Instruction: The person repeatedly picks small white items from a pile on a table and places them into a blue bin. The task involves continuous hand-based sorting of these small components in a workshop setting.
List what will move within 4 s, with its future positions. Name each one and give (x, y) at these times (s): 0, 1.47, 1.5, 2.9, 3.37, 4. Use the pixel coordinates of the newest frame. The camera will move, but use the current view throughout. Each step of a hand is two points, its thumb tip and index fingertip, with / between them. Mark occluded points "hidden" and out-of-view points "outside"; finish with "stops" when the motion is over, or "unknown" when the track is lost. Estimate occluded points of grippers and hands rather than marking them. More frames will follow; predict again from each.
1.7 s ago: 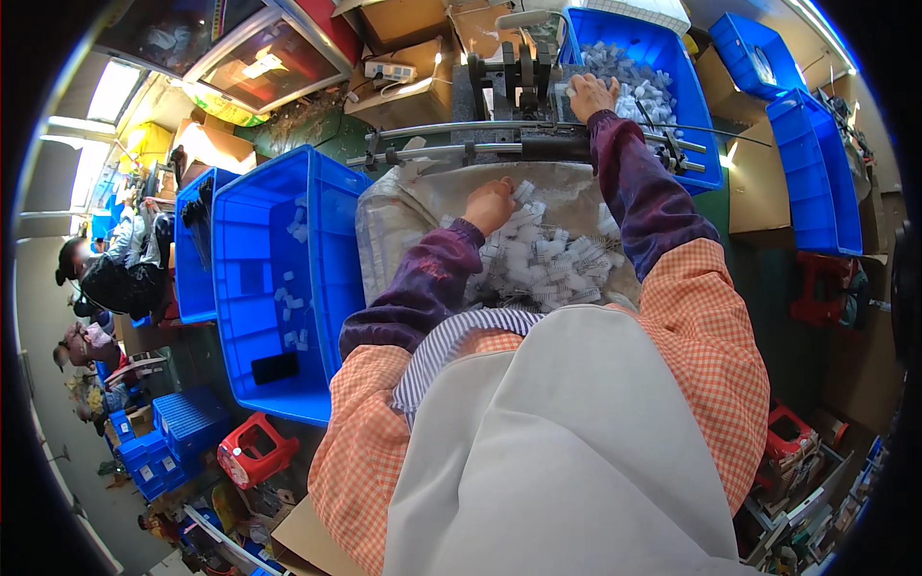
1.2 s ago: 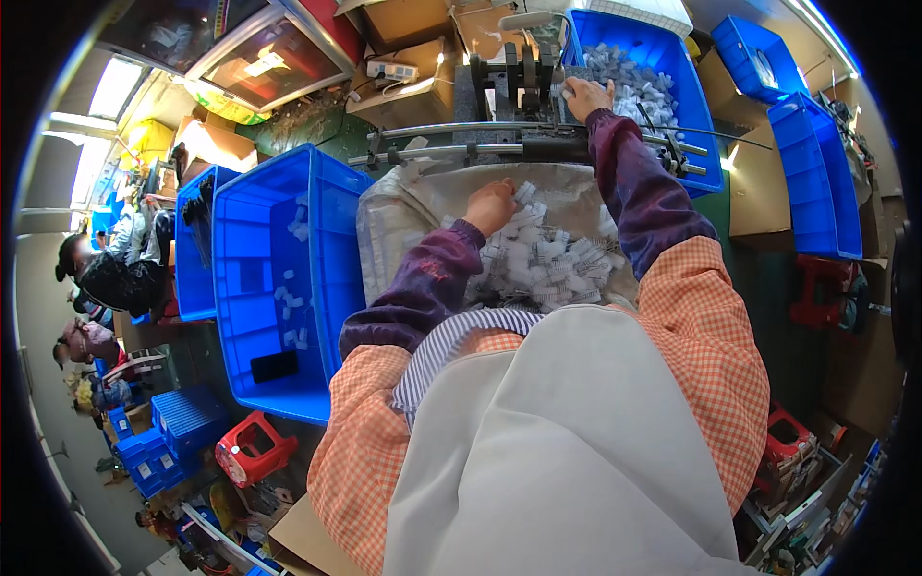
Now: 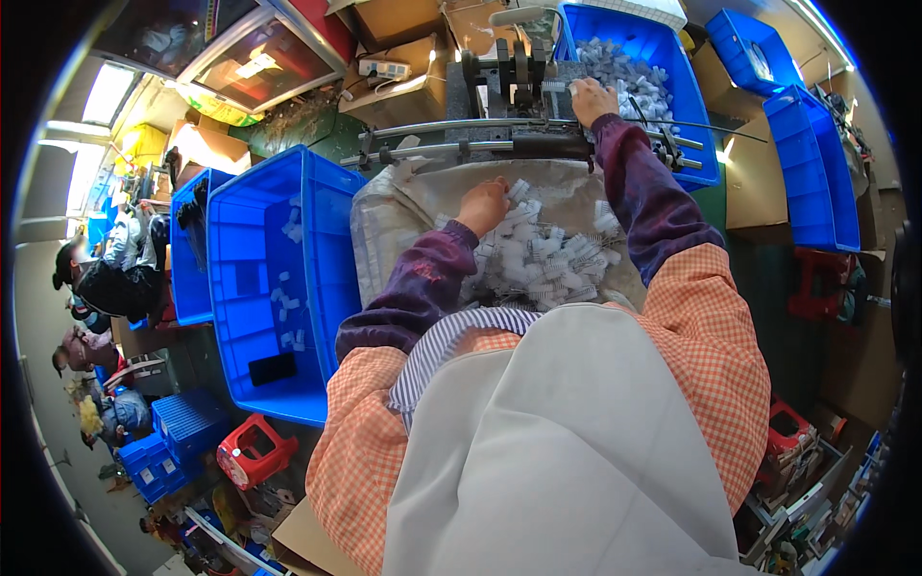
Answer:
small white bristle brush: hidden (488, 194) (490, 195) (548, 87) stops
left hand: (505, 202)/(503, 189) (490, 187)/(485, 181) (490, 185)/(486, 179) (521, 193)/(519, 184) (510, 191)/(515, 180) (507, 180)/(507, 169)
right hand: (572, 93)/(573, 88) (605, 105)/(602, 90) (592, 119)/(585, 105) (554, 88)/(550, 83) (559, 96)/(566, 90) (567, 92)/(569, 88)

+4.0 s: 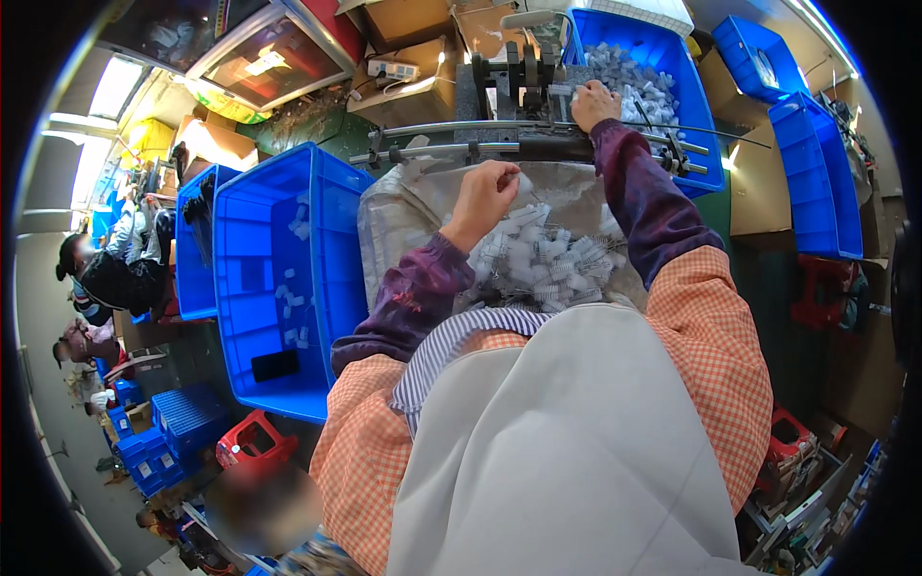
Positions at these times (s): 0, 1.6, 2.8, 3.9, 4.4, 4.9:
small white bristle brush: (521, 181) (561, 91) (545, 89) hidden hidden hidden
small white bristle brush: hidden hidden (533, 189) (569, 92) stops
left hand: (517, 180)/(517, 170) (533, 197)/(530, 184) (528, 185)/(533, 178) (548, 222)/(538, 202) (553, 208)/(548, 194) (551, 196)/(546, 183)
right hand: (578, 96)/(581, 92) (568, 93)/(567, 88) (559, 98)/(564, 92) (574, 93)/(574, 90) (568, 91)/(567, 87) (576, 99)/(582, 93)

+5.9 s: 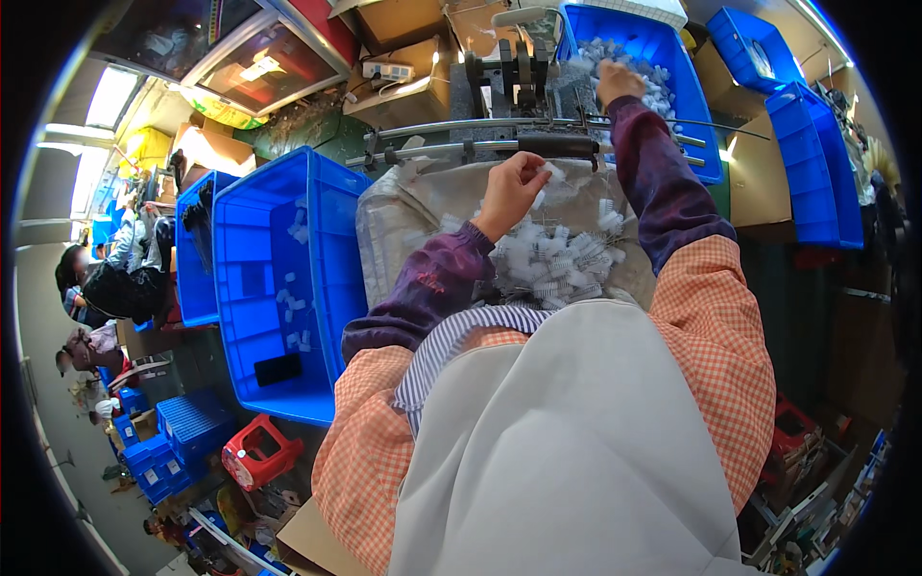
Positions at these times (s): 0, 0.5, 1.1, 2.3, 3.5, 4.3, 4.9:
small white bristle brush: (553, 173) (566, 107) (553, 88) (545, 87) hidden hidden hidden
small white bristle brush: hidden hidden hidden (538, 182) (556, 87) (556, 85) (528, 84)
left hand: (548, 173)/(541, 165) (551, 176)/(535, 155) (551, 209)/(550, 194) (537, 188)/(542, 177) (555, 192)/(546, 184) (552, 196)/(542, 189) (538, 191)/(541, 184)
right hand: (602, 75)/(607, 69) (567, 116)/(561, 109) (562, 90)/(557, 84) (561, 94)/(564, 90) (566, 89)/(565, 86) (564, 87)/(566, 82) (538, 94)/(546, 90)

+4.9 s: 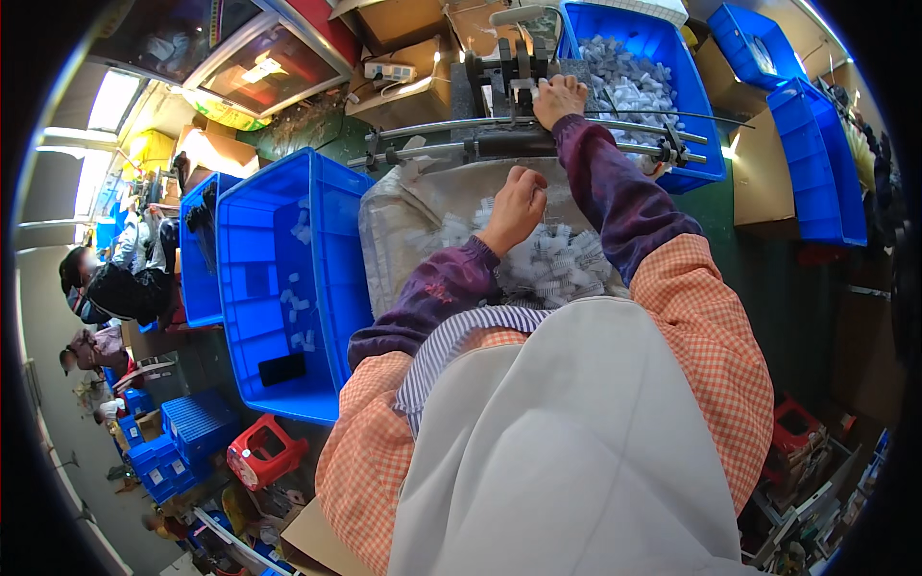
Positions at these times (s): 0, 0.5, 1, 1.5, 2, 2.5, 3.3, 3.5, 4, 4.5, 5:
small white bristle brush: (526, 84) (565, 83) hidden hidden hidden hidden hidden hidden hidden hidden hidden
small white bristle brush: (540, 190) (525, 175) (546, 156) (554, 86) (552, 85) (550, 85) (549, 85) (549, 84) (557, 85) (520, 84) (562, 85)
small white bristle brush: hidden hidden hidden hidden hidden hidden (431, 209) (449, 216) (460, 208) (470, 180) (492, 186)
left hand: (537, 190)/(540, 183) (533, 175)/(533, 168) (530, 159)/(526, 152) (455, 231)/(429, 241) (496, 229)/(481, 215) (507, 224)/(493, 206) (442, 208)/(432, 203) (456, 215)/(451, 204) (469, 204)/(471, 194) (473, 187)/(474, 172) (498, 187)/(498, 175)
right hand: (536, 93)/(544, 89) (580, 89)/(581, 84) (546, 144)/(536, 135) (560, 87)/(560, 84) (559, 87)/(558, 84) (559, 87)/(558, 84) (556, 87)/(558, 84) (555, 85)/(553, 83) (569, 90)/(575, 85) (533, 92)/(540, 88) (588, 84)/(589, 80)

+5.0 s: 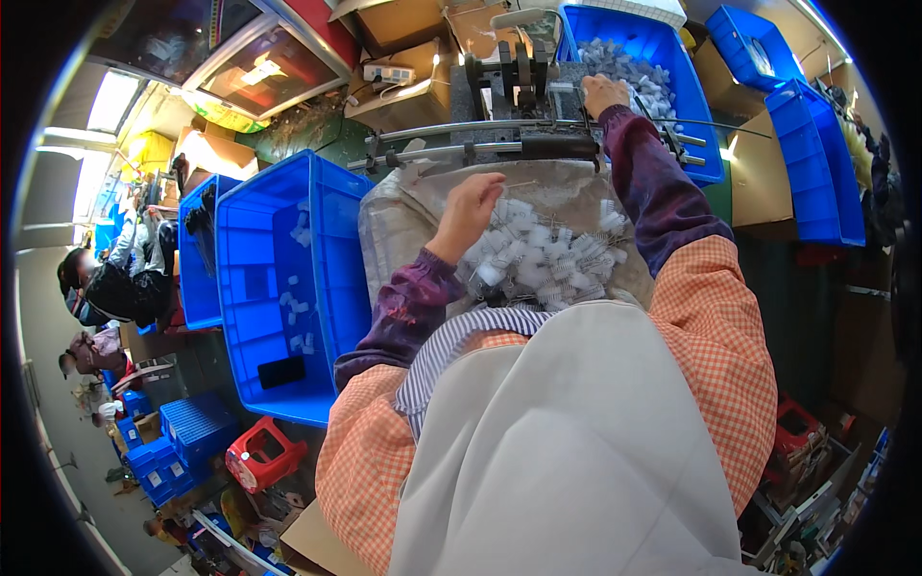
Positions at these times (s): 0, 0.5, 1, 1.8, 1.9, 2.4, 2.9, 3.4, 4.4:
small white bristle brush: (494, 189) (544, 161) (557, 88) (557, 87) (554, 87) (533, 86) (602, 58) hidden hidden
small white bristle brush: hidden hidden hidden (512, 189) (518, 187) (517, 185) (554, 185) (573, 100) (557, 87)
left hand: (500, 190)/(500, 178) (539, 178)/(526, 155) (512, 219)/(508, 218) (517, 208)/(516, 205) (519, 208)/(520, 205) (521, 206)/(517, 200) (541, 188)/(539, 183) (536, 194)/(525, 174) (527, 199)/(532, 189)
right hand: (589, 87)/(591, 83) (555, 157)/(538, 143) (563, 90)/(562, 85) (570, 96)/(578, 89) (566, 99)/(575, 91) (549, 96)/(554, 92) (613, 79)/(613, 73) (575, 106)/(572, 104) (570, 97)/(577, 90)

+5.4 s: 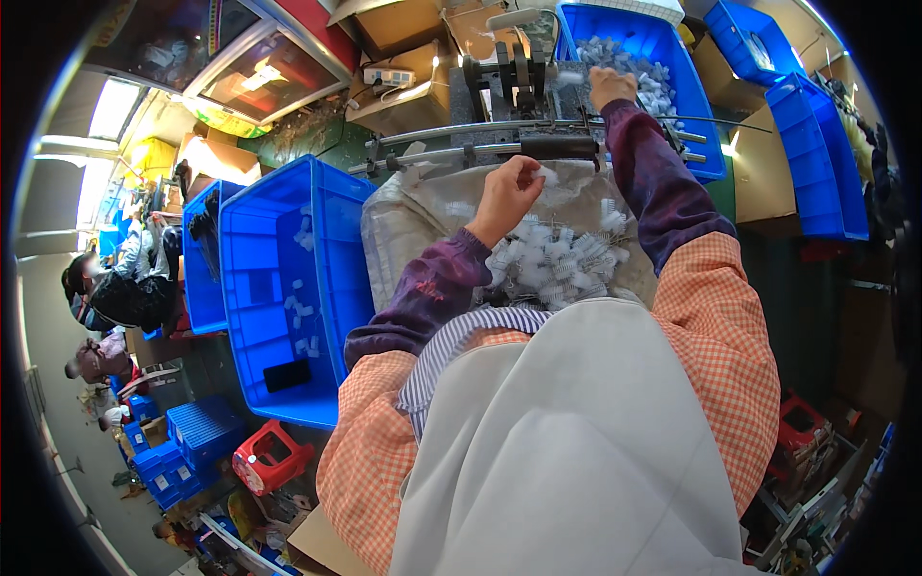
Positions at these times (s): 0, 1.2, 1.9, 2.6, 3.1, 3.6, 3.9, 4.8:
small white bristle brush: (546, 176) (554, 89) (555, 88) (542, 87) hidden hidden hidden hidden
small white bristle brush: hidden hidden (488, 195) (506, 191) (541, 174) (560, 90) (552, 88) (543, 87)
left hand: (541, 178)/(536, 167) (499, 213)/(488, 206) (493, 201)/(488, 192) (497, 193)/(508, 177) (531, 181)/(531, 166) (529, 219)/(516, 198) (518, 243)/(509, 226) (508, 212)/(512, 203)
right hand: (598, 83)/(598, 78) (562, 91)/(560, 86) (569, 93)/(575, 88) (556, 96)/(561, 91) (600, 87)/(598, 76) (568, 95)/(564, 91) (562, 90)/(559, 87) (553, 95)/(562, 90)

